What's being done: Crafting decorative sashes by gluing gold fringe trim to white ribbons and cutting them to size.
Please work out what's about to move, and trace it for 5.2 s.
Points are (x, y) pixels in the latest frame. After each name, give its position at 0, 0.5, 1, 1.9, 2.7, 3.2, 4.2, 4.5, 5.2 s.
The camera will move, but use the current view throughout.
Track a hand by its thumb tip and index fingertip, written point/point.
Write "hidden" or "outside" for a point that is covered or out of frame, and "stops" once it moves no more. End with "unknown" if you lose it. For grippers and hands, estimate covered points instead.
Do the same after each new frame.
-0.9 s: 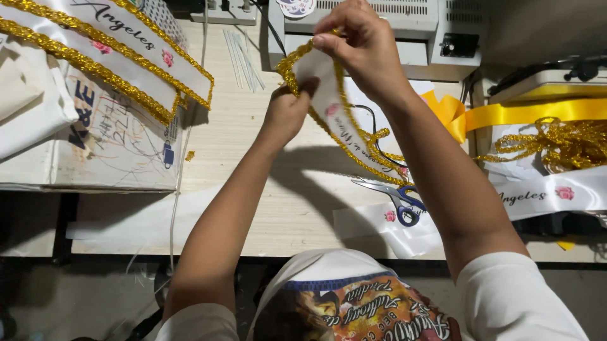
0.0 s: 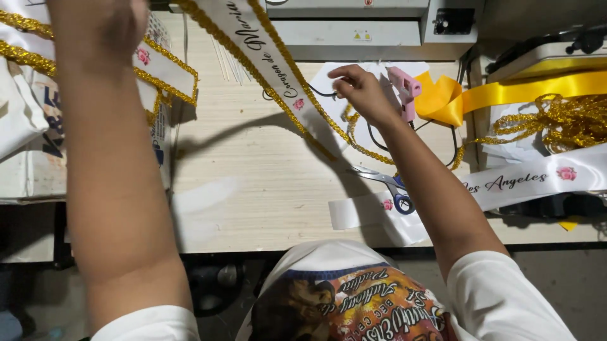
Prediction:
gold-trimmed white "Corazon de Maria" sash: (290, 61) (269, 34) (381, 40) (404, 155) (368, 138) (313, 104) (382, 152) (378, 149) (384, 151)
strand of gold fringe trim: (358, 145) (358, 145) (358, 145) (358, 145) (358, 145) (394, 150) (375, 200) stops
right hand: (338, 83)/(332, 77) outside outside (537, 164)/(520, 166) (406, 130)/(402, 112) (348, 136)/(351, 134) (424, 157)/(413, 154) (434, 154)/(422, 156) (411, 174)/(408, 174)

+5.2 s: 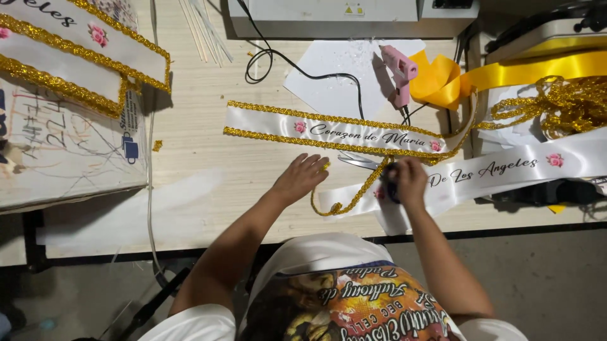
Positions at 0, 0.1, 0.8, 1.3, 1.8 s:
blue-handled scissors: (381, 169) (379, 167) (371, 177) (386, 186) (386, 186)
strand of gold fringe trim: (358, 196) (358, 196) (298, 174) (303, 164) (270, 161)
left hand: (311, 176)/(325, 169) (315, 176)/(320, 171) (233, 152)/(233, 156) (278, 162)/(281, 158) (269, 155)/(277, 148)
right hand: (401, 162)/(398, 163) (380, 161)/(377, 162) (385, 179)/(383, 190) (339, 171)/(341, 148) (288, 153)/(286, 160)

